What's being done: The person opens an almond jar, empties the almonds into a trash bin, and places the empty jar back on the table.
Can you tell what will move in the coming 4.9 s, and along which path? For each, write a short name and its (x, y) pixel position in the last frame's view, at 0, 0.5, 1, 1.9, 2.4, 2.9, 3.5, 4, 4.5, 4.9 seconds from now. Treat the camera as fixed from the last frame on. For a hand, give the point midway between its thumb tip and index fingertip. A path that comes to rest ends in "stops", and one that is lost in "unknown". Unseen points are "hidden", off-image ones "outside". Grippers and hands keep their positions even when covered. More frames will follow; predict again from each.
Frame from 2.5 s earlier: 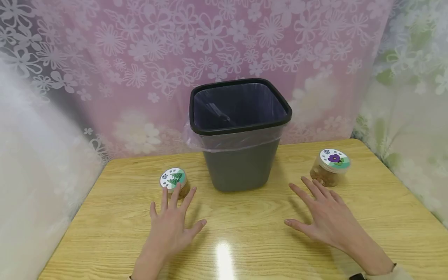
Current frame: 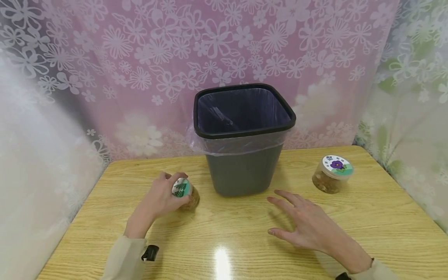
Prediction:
small clear almond jar with green and white lid: (186, 194) (197, 200) (210, 208) (239, 219) (244, 218) stops
left hand: (193, 186) (202, 195) (213, 202) (240, 210) (245, 207) (244, 216) (243, 217) (244, 215) (244, 212) (244, 211)
right hand: (273, 213) (268, 215) (265, 218) (258, 223) (254, 219) stops

